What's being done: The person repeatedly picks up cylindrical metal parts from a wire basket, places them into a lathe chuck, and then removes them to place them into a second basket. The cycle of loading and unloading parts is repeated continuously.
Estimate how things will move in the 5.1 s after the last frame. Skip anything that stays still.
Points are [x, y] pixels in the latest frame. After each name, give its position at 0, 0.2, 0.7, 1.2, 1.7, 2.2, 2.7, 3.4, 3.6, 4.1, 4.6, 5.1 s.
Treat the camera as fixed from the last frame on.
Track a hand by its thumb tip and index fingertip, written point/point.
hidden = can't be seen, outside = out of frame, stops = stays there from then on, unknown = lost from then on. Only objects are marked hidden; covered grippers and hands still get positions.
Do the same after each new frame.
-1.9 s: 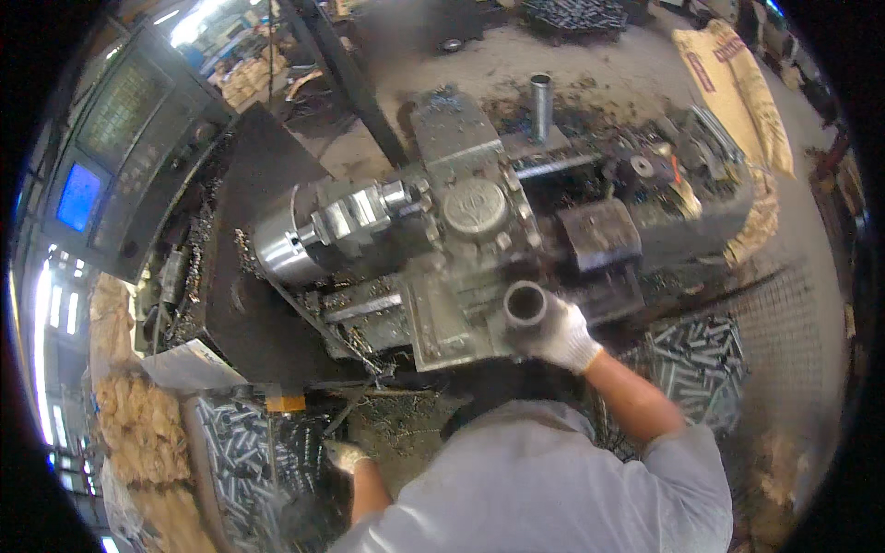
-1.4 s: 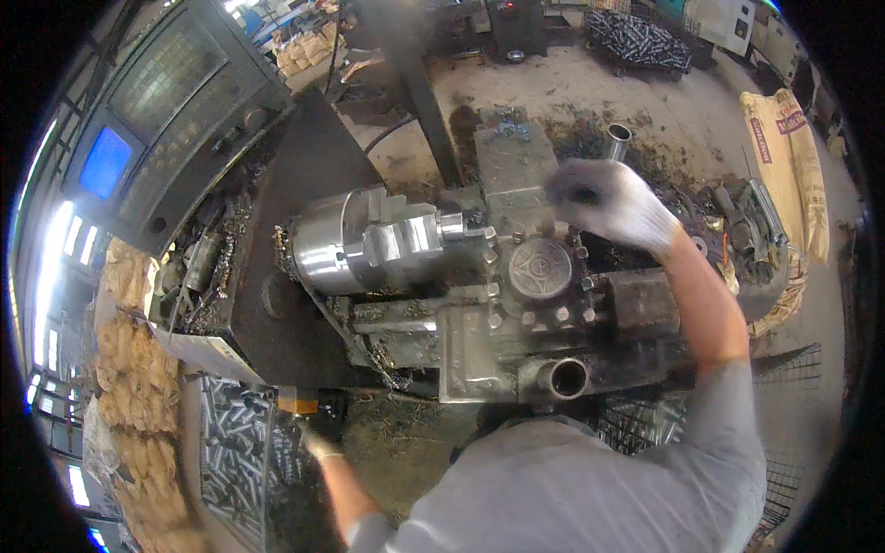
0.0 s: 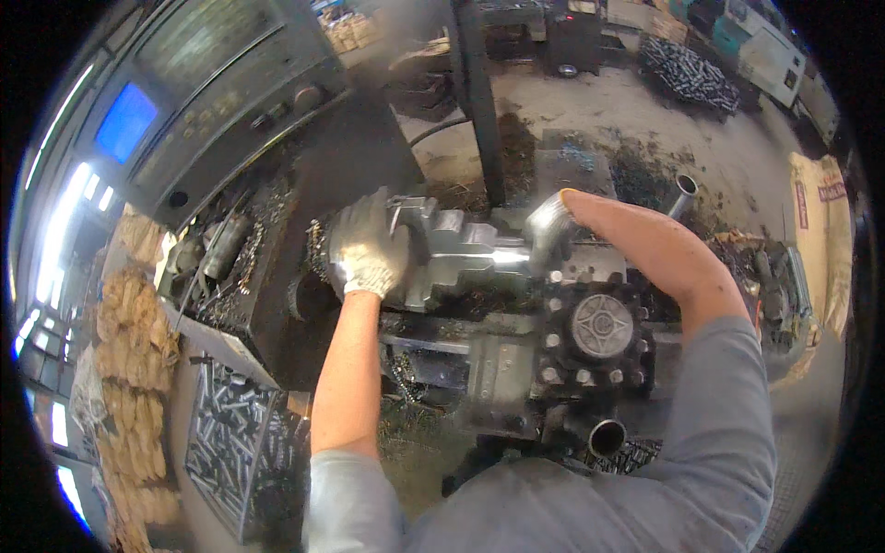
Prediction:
steel tube with flared end: [592, 434] [592, 434] [592, 434] [592, 434] [596, 409] [430, 410] [477, 267] [512, 238] [491, 235] [502, 245] [502, 245] hidden
steel tube with flared end: [512, 256] [517, 248] [514, 354] [523, 402] hidden hidden hidden hidden hidden hidden hidden hidden
split metal sleeve half: hidden hidden hidden [486, 406] [481, 410] [424, 391] [450, 277] hidden hidden hidden hidden hidden
split metal sleeve half: hidden hidden [543, 298] [497, 360] [497, 360] [489, 369] [438, 253] hidden hidden hidden hidden hidden
left hand: [397, 228]/[380, 190] [401, 229]/[386, 196] [495, 355]/[478, 289] [481, 381]/[505, 374] [461, 377]/[497, 379] [429, 366]/[458, 371] [503, 338]/[507, 317] [313, 427]/[321, 426] [314, 419]/[323, 418] [293, 327]/[266, 304] [337, 228]/[305, 204] outside
right hand: [526, 278]/[531, 267] [545, 261]/[551, 251] [528, 403]/[546, 363] [527, 456]/[543, 440] [608, 435]/[637, 403] [504, 394]/[520, 370] [523, 296]/[507, 224] [539, 261]/[538, 241] [511, 257]/[494, 213] [551, 409]/[543, 379] [508, 465]/[500, 445] [401, 520]/[397, 512]

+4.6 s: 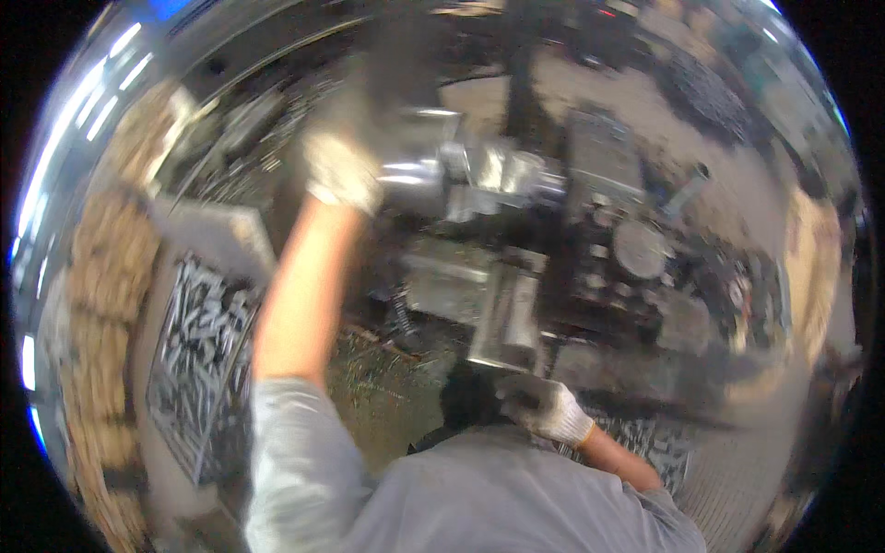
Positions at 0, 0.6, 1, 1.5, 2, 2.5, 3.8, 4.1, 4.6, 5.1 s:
steel tube with flared end: hidden hidden hidden hidden hidden [241, 306] hidden outside stops
steel tube with flared end: hidden hidden hidden hidden hidden [205, 408] outside stops
left hand: [399, 118]/[374, 84] outside outside outside [206, 422]/[198, 421] [213, 410]/[209, 416] outside outside outside unknown
right hand: [509, 411]/[503, 387] [366, 466]/[362, 457] [331, 489]/[330, 477] [285, 460]/[285, 454] [224, 327]/[232, 318] [245, 318]/[253, 304] unknown

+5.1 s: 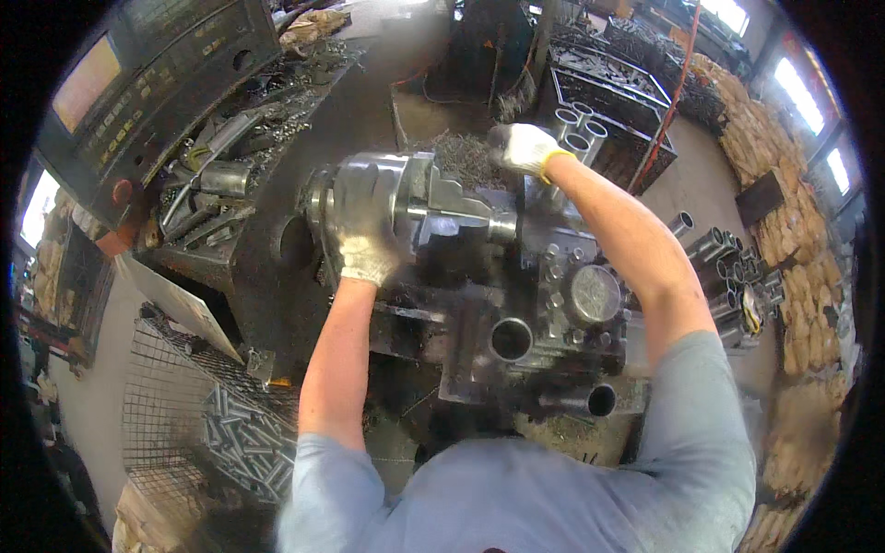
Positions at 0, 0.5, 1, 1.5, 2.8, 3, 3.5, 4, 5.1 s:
steel tube with flared end: [581, 401] [581, 401] [581, 401] [581, 401] [488, 409] [405, 410] [426, 376] [531, 203] [510, 220]
steel tube with flared end: [501, 225] [491, 220] [586, 218] [631, 306] [579, 389] stops
split metal sleeve half: hidden hidden [557, 214] [555, 235] [480, 358] [472, 370] [430, 363] [540, 202] hidden
left hand: [403, 213]/[389, 172] [397, 216]/[383, 173] [390, 220]/[379, 174] [468, 307]/[437, 244] [477, 408]/[464, 376] [362, 366]/[411, 368] [373, 347]/[419, 331] [426, 319]/[425, 304] [275, 385]/[262, 390]
right hand: [494, 177]/[496, 159] [503, 248]/[491, 237] [605, 252]/[605, 228] [649, 340]/[680, 278] [554, 404]/[569, 381] [507, 426]/[518, 406] [430, 390]/[442, 361] [562, 232]/[552, 178] [570, 225]/[570, 192]

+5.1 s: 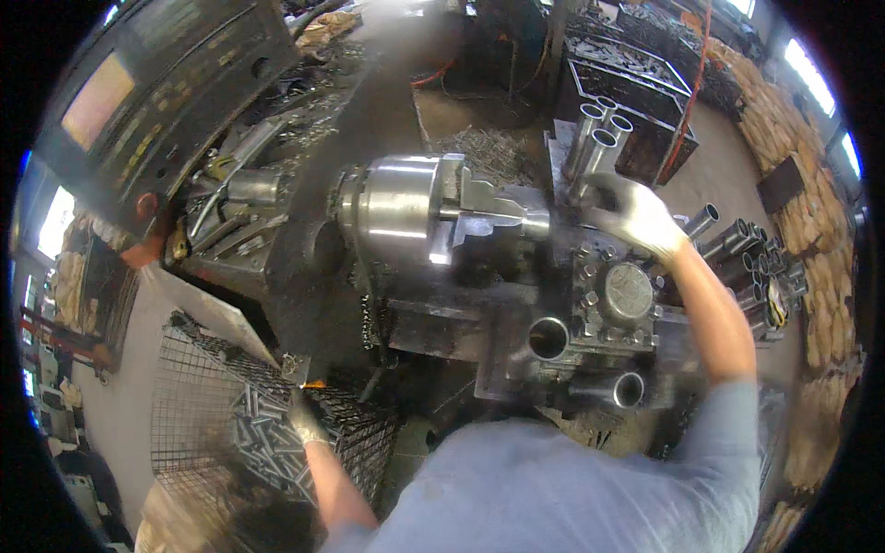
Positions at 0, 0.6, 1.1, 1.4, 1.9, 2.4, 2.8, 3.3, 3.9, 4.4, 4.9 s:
steel tube with flared end: [608, 390] [608, 390] [605, 390] [535, 454] outside outside stops
left hand: [306, 387]/[292, 392] [208, 169]/[182, 145] [467, 482]/[458, 477] [450, 533]/[438, 526] outside outside outside unknown
right hand: [594, 223]/[592, 189] [687, 396]/[693, 379] [621, 400]/[633, 361] [532, 435]/[529, 427] outside outside unknown

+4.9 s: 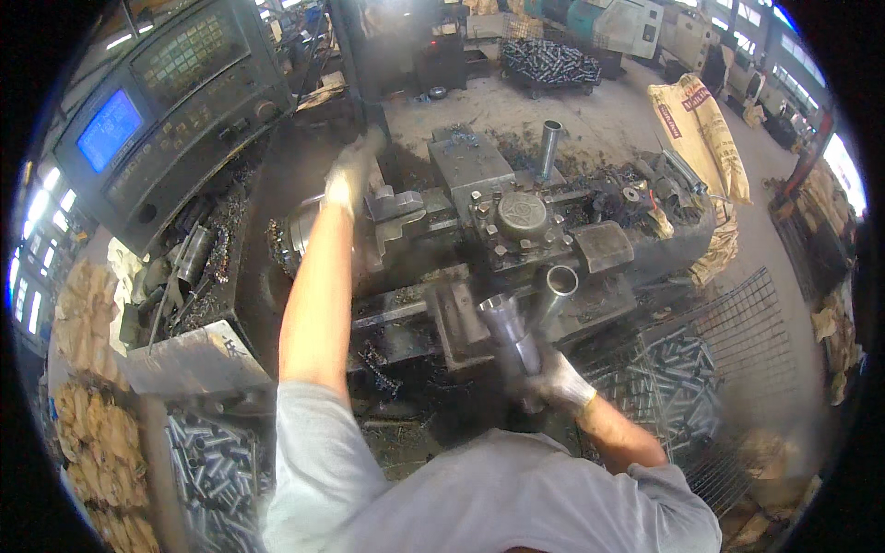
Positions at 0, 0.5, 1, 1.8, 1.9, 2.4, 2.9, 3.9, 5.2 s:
steel tube with flared end: [513, 348] [470, 345] [685, 385] hidden hidden hidden hidden hidden hidden
steel tube with flared end: [555, 299] [555, 299] [555, 299] [396, 362] [411, 342] [436, 176] [433, 206] [421, 202] hidden
split metal sleeve half: hidden hidden [432, 378] [385, 357] [401, 344] [415, 195] hidden hidden hidden
split metal sleeve half: [505, 324] [450, 328] [466, 312] [464, 321] [439, 330] [411, 179] hidden hidden hidden
left hand: [383, 139]/[393, 160] [464, 325]/[472, 324] [410, 347]/[439, 346] [377, 334]/[405, 332] [383, 328]/[412, 319] [426, 287]/[417, 272] [315, 446]/[323, 435] [259, 216]/[233, 191] outside
right hand: [510, 389]/[514, 359] [486, 384]/[489, 372] [684, 405]/[700, 385] [462, 327]/[469, 315] [445, 336]/[455, 320] [472, 196]/[450, 160] [456, 226]/[446, 210] [495, 369]/[478, 350] outside

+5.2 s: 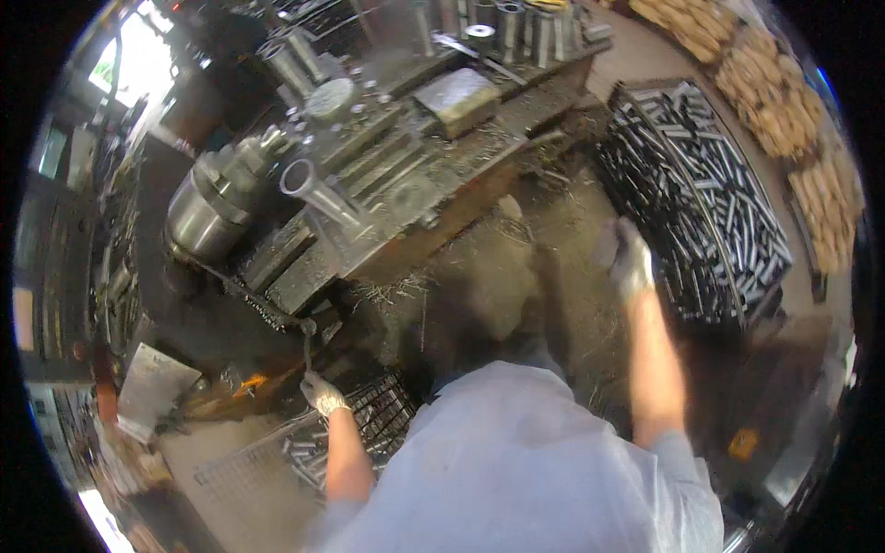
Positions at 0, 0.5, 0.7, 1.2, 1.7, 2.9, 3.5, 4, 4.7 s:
steel tube with flared end: [274, 140] [274, 140] [274, 140] [274, 140] [274, 140] [274, 140] [274, 140] [274, 140] [288, 107]
left hand: [305, 371]/[307, 374] [256, 416]/[253, 427] [257, 420]/[259, 435] [263, 423]/[266, 416] [325, 387]/[330, 387] [370, 347]/[371, 348] [275, 236]/[235, 234] [203, 119]/[187, 114] [200, 183]/[179, 178]
right hand: [618, 234]/[608, 236] [502, 96]/[488, 91] [379, 69]/[355, 67] [274, 124]/[277, 128] [313, 101]/[315, 96] [216, 72]/[222, 70] [199, 134]/[200, 137] [246, 112]/[249, 107] [321, 86]/[317, 74]

